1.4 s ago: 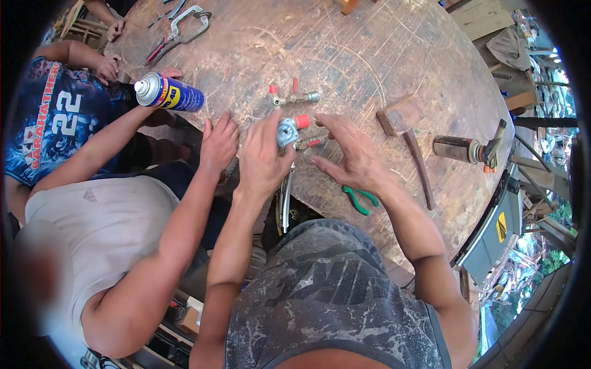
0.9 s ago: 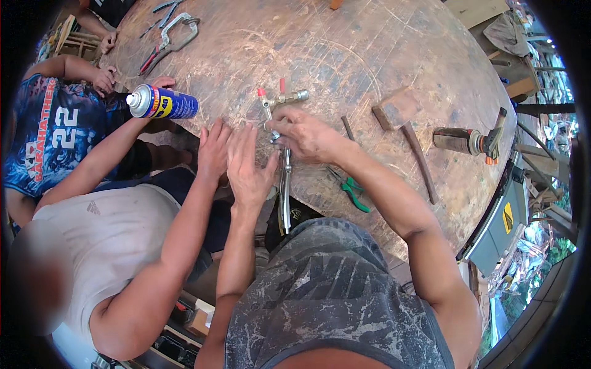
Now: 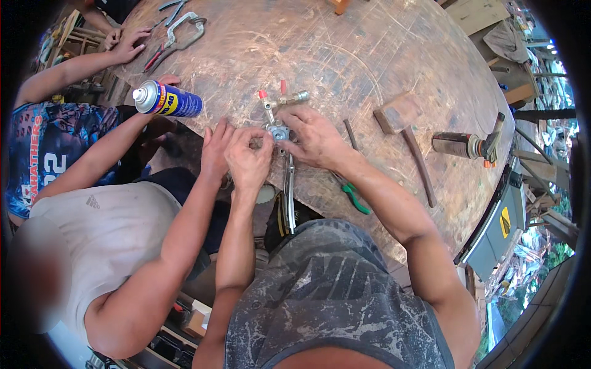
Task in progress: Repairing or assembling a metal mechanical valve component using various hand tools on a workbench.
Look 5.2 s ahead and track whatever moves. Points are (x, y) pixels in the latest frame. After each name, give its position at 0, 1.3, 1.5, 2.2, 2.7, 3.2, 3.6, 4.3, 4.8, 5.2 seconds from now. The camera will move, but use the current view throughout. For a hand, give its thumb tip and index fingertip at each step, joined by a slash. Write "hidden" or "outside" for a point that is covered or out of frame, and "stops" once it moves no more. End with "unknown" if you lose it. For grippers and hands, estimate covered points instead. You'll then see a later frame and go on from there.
chrome locking pliers: (289, 191) (289, 191) (289, 191) (289, 191) (289, 191) (289, 191) (289, 191) (289, 191) (293, 185) (296, 178)
green-handled needle-nose pliers: (351, 192) (351, 192) (351, 192) (351, 192) (351, 192) (351, 192) (350, 185) (365, 194) (354, 164) (365, 142)
left hand: (266, 135)/(263, 133) (271, 146)/(262, 118) (274, 147)/(265, 119) (271, 150)/(260, 120) (269, 149)/(261, 123) (267, 146)/(263, 122) (249, 167)/(243, 155) (286, 199)/(259, 183) (294, 197)/(275, 183) (311, 205)/(288, 186)
right hand: (282, 145)/(280, 114) (294, 140)/(278, 91) (295, 141)/(279, 92) (286, 141)/(272, 107) (284, 146)/(276, 118) (276, 153)/(278, 119) (346, 194)/(354, 176) (365, 215)/(362, 204) (365, 206)/(360, 162) (363, 169)/(376, 144)

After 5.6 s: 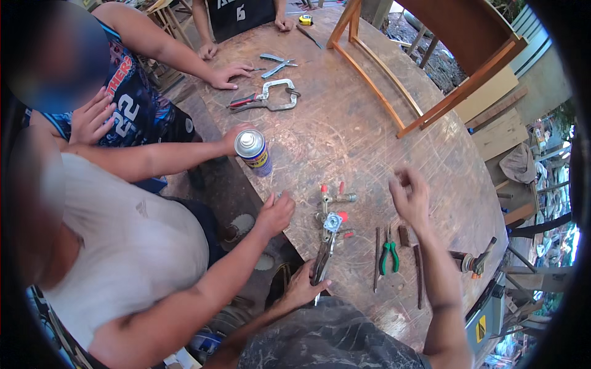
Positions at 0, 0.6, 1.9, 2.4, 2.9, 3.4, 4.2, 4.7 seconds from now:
silver flat-handled pliers: (278, 64) (275, 63) (379, 288) (361, 254) (354, 241) (353, 238) (352, 235) (350, 228)
left hand: (328, 282)/(313, 259) (279, 218)/(283, 210) (355, 281)/(360, 292) (320, 247)/(335, 246) (313, 269)/(307, 257) (317, 276)/(311, 265) (319, 279)/(312, 266) (322, 282)/(315, 266)
right hand: (391, 183)/(396, 174) (274, 78)/(272, 77) (386, 306)/(391, 261) (361, 273)/(379, 230) (347, 259)/(360, 225) (344, 258)/(352, 226) (343, 258)/(354, 218) (337, 242)/(352, 211)

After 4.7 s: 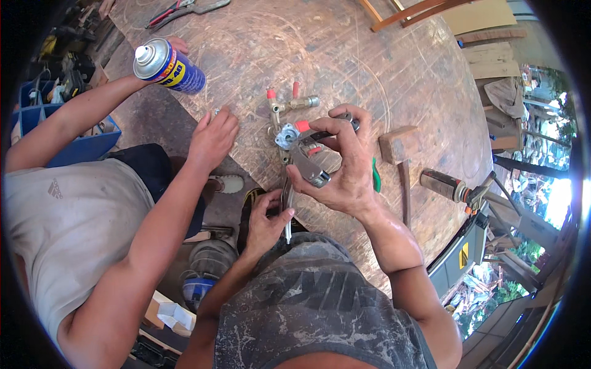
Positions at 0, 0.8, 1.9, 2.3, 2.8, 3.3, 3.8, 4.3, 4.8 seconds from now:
metal valve manifold with red knobs: (278, 126) (278, 126) (278, 116) (277, 119) (274, 123) (272, 128) (274, 128) (279, 131) (281, 154)
chrome locking pliers: (287, 196) (287, 197) (297, 206) stops
silver flat-handled pliers: (312, 150) (303, 148) (296, 146) hidden hidden hidden (296, 134) (304, 153) (308, 151)
left hand: (290, 211)/(280, 191) (286, 176)/(264, 157) (307, 140)/(292, 122) (306, 136)/(284, 110) (290, 152)/(248, 125) (294, 150)/(259, 127) (287, 150)/(269, 115) (292, 153)/(262, 110) (293, 157)/(257, 129)
right hand: (296, 168)/(314, 124) (282, 153)/(315, 128) (276, 171)/(334, 88) (311, 146)/(260, 163) (298, 146)/(277, 134) (317, 143)/(293, 119) (332, 159)/(321, 116) (328, 176)/(335, 127) (328, 175)/(340, 125)

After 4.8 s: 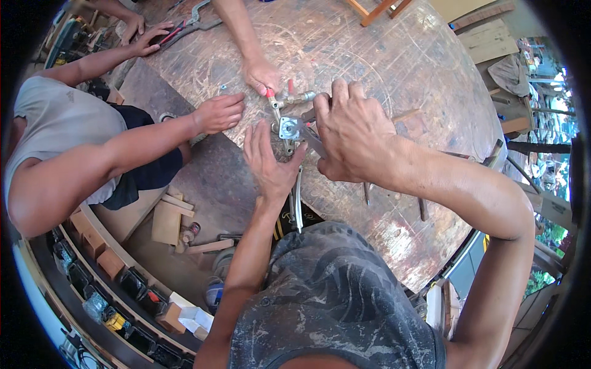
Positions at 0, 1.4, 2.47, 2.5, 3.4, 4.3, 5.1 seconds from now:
square silver valve cap: (289, 128) (289, 131) hidden hidden (283, 132) (283, 130) (311, 139)
silver flat-handled pliers: (310, 133) hidden (287, 103) (287, 103) (304, 138) (303, 145) (372, 175)
left hand: (302, 148)/(266, 122) (296, 142)/(270, 125) (286, 138)/(279, 116) (286, 139)/(278, 117) (282, 142)/(264, 109) (294, 142)/(272, 114) (279, 181)/(265, 163)
right hand: (332, 153)/(336, 106) (282, 141)/(300, 119) (306, 140)/(291, 107) (306, 140)/(290, 106) (319, 154)/(324, 107) (307, 160)/(336, 118) (369, 192)/(393, 170)

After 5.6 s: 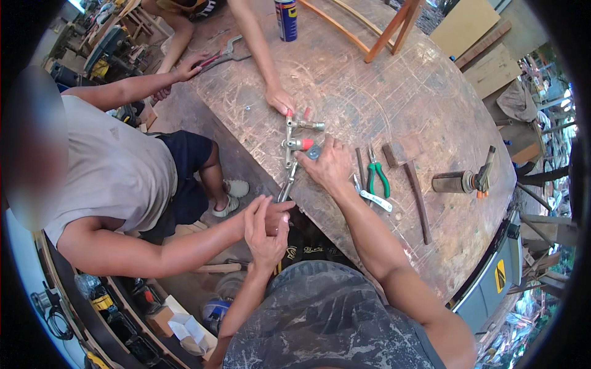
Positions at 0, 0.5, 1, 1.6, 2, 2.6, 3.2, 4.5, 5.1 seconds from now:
square silver valve cap: (314, 151) (282, 78) (275, 112) stops
left hand: (284, 217)/(268, 199) (263, 215)/(250, 199) (287, 258)/(288, 253) (280, 284)/(273, 276) (261, 304)/(252, 299) (254, 284)/(249, 282) (261, 283)/(254, 279) (265, 284)/(255, 282) (274, 298)/(266, 295)
right hand: (308, 154)/(331, 136) (298, 70)/(312, 65) (372, 188)/(373, 184) (312, 72)/(316, 47) unknown

